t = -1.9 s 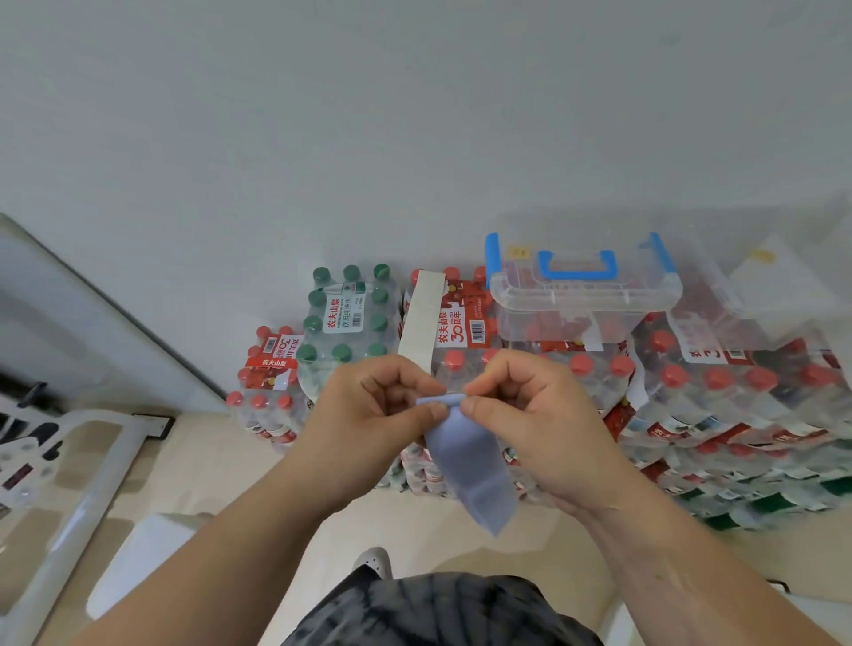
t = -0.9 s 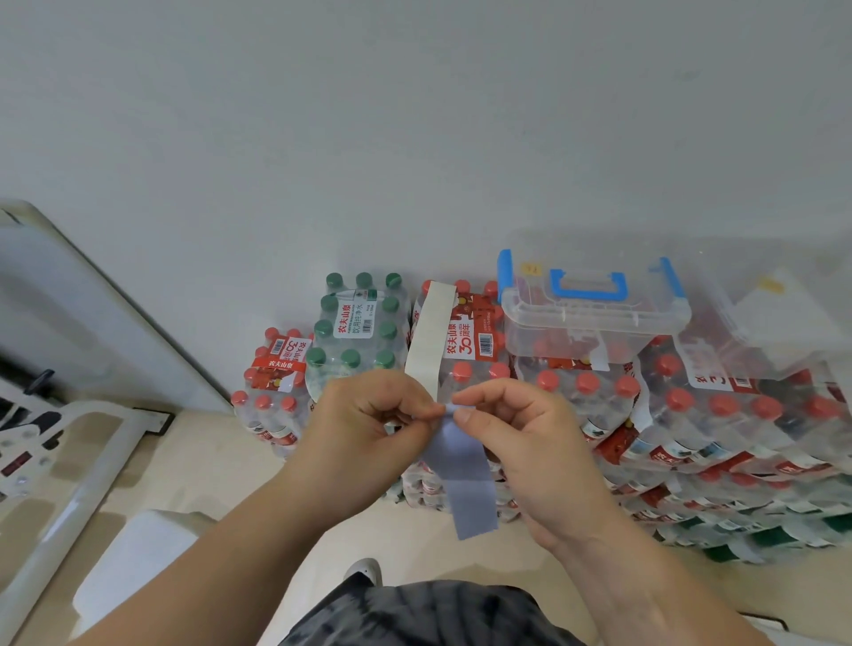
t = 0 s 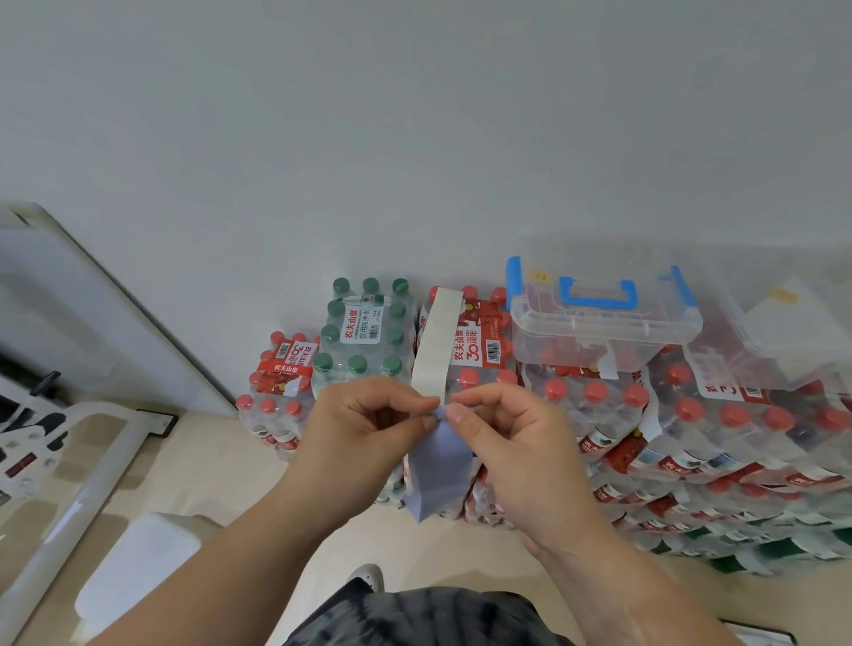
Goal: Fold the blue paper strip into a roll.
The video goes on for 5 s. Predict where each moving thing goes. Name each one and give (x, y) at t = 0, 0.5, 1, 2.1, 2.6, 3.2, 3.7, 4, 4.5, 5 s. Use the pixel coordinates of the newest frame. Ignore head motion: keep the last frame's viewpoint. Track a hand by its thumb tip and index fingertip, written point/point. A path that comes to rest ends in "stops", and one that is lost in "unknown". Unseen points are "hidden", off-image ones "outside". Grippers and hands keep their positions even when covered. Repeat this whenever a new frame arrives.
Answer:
blue paper strip: (439, 459) (436, 469) (454, 456) (456, 463) (456, 446) (455, 432) (461, 446) (465, 421) (477, 430) (492, 431)
left hand: (425, 417)/(440, 404) (429, 412)/(433, 396) (431, 414)/(442, 396) (443, 412)/(451, 393) (448, 402)/(461, 382) (449, 400)/(459, 381) (447, 401)/(459, 373) (450, 391)/(474, 372) (455, 393)/(469, 374) (464, 394)/(480, 368)
right hand: (450, 410)/(449, 402) (449, 414)/(449, 404) (459, 412)/(466, 396) (470, 403)/(461, 393) (478, 399)/(478, 388) (479, 395)/(482, 394) (482, 388)/(489, 379) (482, 387)/(485, 396) (489, 387)/(496, 390) (510, 376)/(516, 371)

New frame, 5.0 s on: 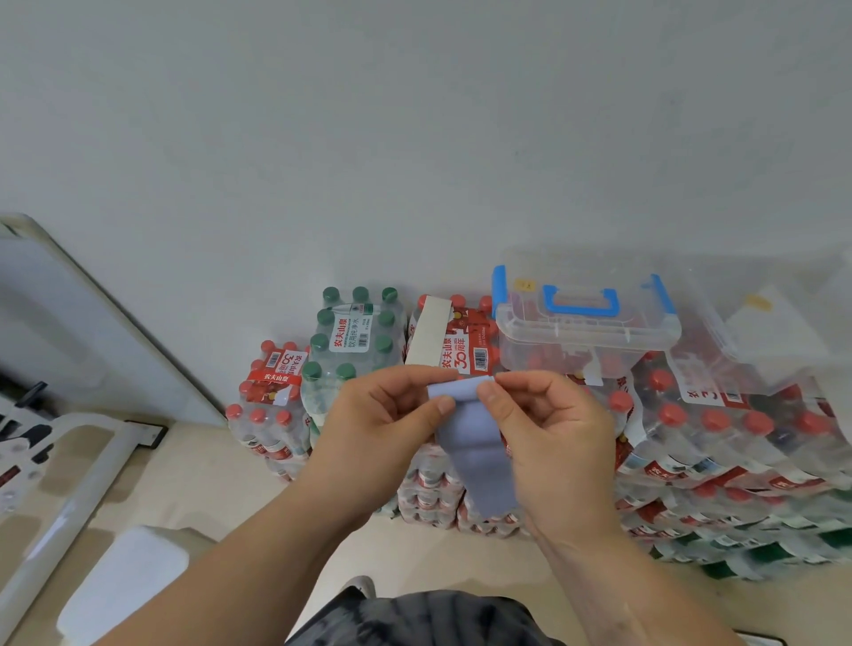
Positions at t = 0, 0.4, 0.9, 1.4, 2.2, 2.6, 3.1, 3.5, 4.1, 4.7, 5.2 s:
blue paper strip: (471, 437) (455, 429) (445, 431) (385, 407) (260, 325) (247, 313) (255, 304) (254, 301) (243, 286) (249, 287) (250, 277)
left hand: (445, 401)/(460, 376) (449, 401)/(471, 378) (434, 401)/(457, 380) (371, 375)/(386, 354) (272, 309)/(276, 290) (254, 296)/(249, 273) (251, 280)/(252, 265) (250, 266)/(257, 265) (239, 252)/(250, 252) (249, 265)/(247, 252) (253, 276)/(236, 253)
right hand: (488, 383)/(495, 378) (488, 394)/(485, 385) (473, 398)/(477, 396) (400, 382)/(396, 359) (268, 292)/(272, 288) (270, 299)/(280, 282) (271, 297)/(284, 270) (263, 292)/(276, 263) (259, 276)/(257, 277) (264, 283)/(260, 278) (269, 264)/(263, 258)

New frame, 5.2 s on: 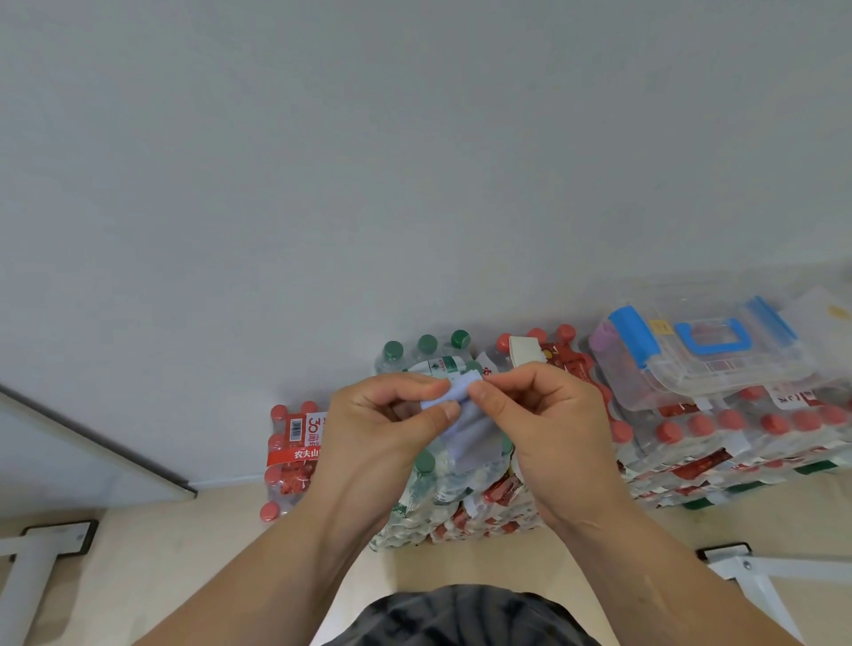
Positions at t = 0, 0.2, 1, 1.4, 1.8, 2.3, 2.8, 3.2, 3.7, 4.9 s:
blue paper strip: (466, 416) (474, 424) (473, 406) (476, 425) (466, 429) (471, 427) (481, 425) (478, 428) (474, 428) (490, 423)
left hand: (454, 407)/(456, 390) (452, 400)/(459, 390) (446, 388)/(457, 370) (454, 401)/(462, 380) (455, 401)/(463, 387) (454, 400)/(460, 384) (458, 405)/(459, 377) (458, 408)/(461, 390) (459, 400)/(465, 384) (469, 405)/(477, 387)
right hand: (474, 385)/(477, 383) (478, 384)/(478, 383) (489, 381)/(492, 376) (490, 379)/(494, 390) (487, 391)/(496, 375) (485, 394)/(492, 382) (491, 391)/(496, 374) (499, 389)/(504, 381) (499, 401)/(502, 392) (506, 406)/(509, 412)

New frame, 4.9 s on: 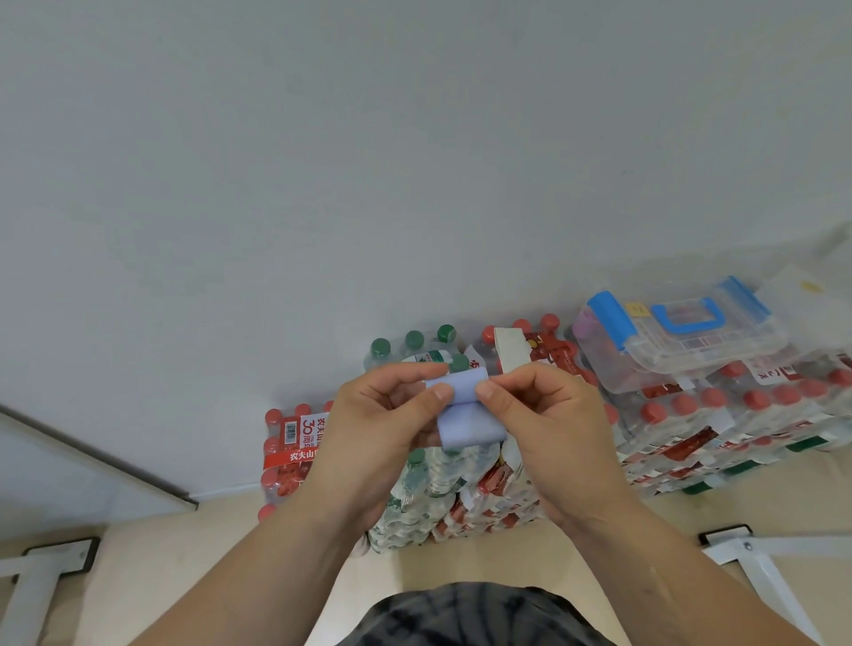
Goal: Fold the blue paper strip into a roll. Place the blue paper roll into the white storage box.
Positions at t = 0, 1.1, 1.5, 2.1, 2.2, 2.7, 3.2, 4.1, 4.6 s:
blue paper strip: (465, 404) (453, 384) (467, 389) (494, 377) (521, 376) (692, 367) (824, 350) outside outside
left hand: (444, 387)/(451, 370) (456, 403)/(449, 375) (474, 412)/(468, 401) (500, 403)/(496, 367) (530, 398)/(525, 365) (701, 376)/(673, 350) (817, 350)/(808, 338) outside outside
right hand: (481, 387)/(483, 391) (474, 376)/(487, 347) (467, 393)/(494, 353) (487, 392)/(510, 350) (518, 389)/(543, 348) (700, 366)/(715, 325) (827, 368)/(842, 322) outside outside

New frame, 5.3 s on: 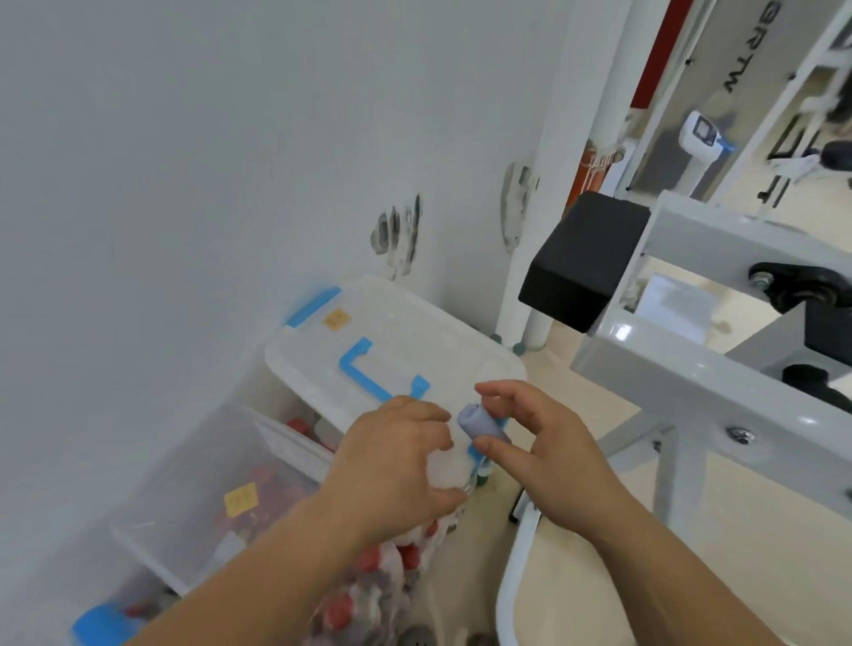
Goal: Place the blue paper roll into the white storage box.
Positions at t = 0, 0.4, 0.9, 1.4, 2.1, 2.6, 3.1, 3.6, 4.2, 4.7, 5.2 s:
blue paper strip: (481, 425) (496, 430) (508, 427) (508, 423) (402, 398) (421, 394) (425, 375) (449, 387) (492, 381) (524, 384) (542, 389)
white box lid with blue handle: (394, 366) (394, 366) (394, 366) (394, 366) (394, 366) (394, 366) (394, 366) (412, 386) (406, 388) (394, 390) (403, 366)
left hand: (468, 497)/(449, 464) (469, 504)/(450, 466) (463, 502)/(450, 441) (402, 406)/(371, 366) (338, 367)/(313, 322) (345, 367)/(313, 322) (378, 394)/(374, 370) (407, 396)/(398, 390) (412, 383)/(400, 382) (427, 378)/(417, 380) (413, 351)/(407, 368)
right hand: (476, 438)/(475, 391) (491, 439)/(480, 396) (505, 434)/(496, 391) (500, 426)/(490, 389) (408, 401)/(386, 376) (415, 396)/(417, 395) (425, 382)/(414, 380) (445, 394)/(431, 381) (488, 391)/(474, 371) (516, 394)/(518, 375) (534, 398)/(536, 388)

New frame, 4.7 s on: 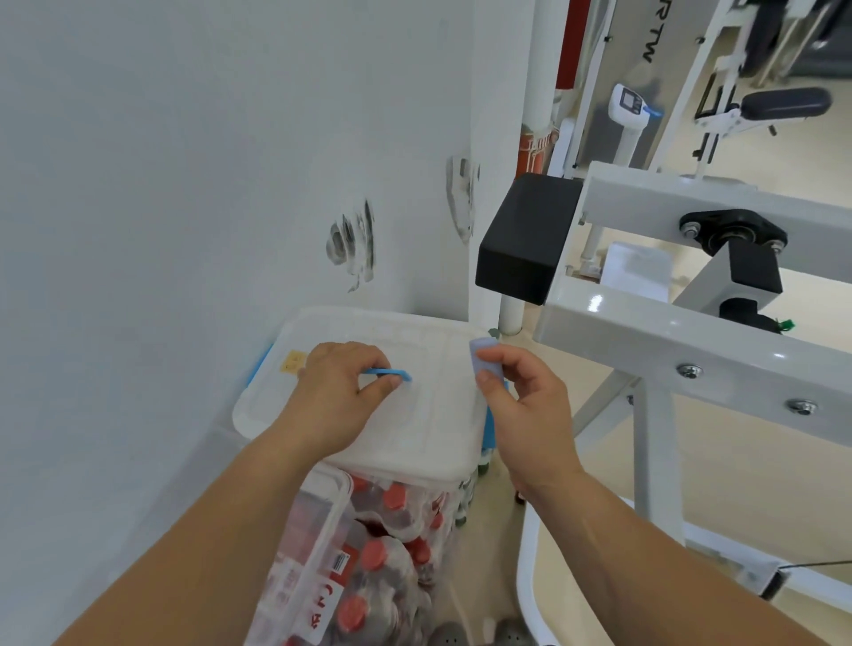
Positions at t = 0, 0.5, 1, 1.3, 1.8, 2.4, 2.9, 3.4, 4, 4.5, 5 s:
blue paper strip: (486, 358) (503, 361) (503, 314) (431, 383) (305, 554) (255, 594) (396, 417) (355, 394) (327, 430) (313, 441) (302, 452)
white box lid with blue handle: (370, 389) (377, 365) (330, 329) (219, 464) outside outside outside stops
left hand: (397, 370)/(389, 375) (378, 347)/(375, 364) (324, 317)/(307, 324) (251, 447)/(232, 455) outside outside (304, 442)/(275, 444) (320, 452)/(268, 395) (308, 437)/(253, 394) (306, 438)/(239, 385) (306, 438)/(241, 381)
right hand: (481, 370)/(478, 351) (499, 371)/(497, 360) (500, 329)/(498, 307) (431, 398)/(420, 382) (304, 565)/(277, 559) (258, 600)/(219, 603) (391, 422)/(370, 419) (355, 383)/(356, 382) (317, 429)/(325, 423) (312, 445)/(314, 432) (304, 458)/(300, 448)

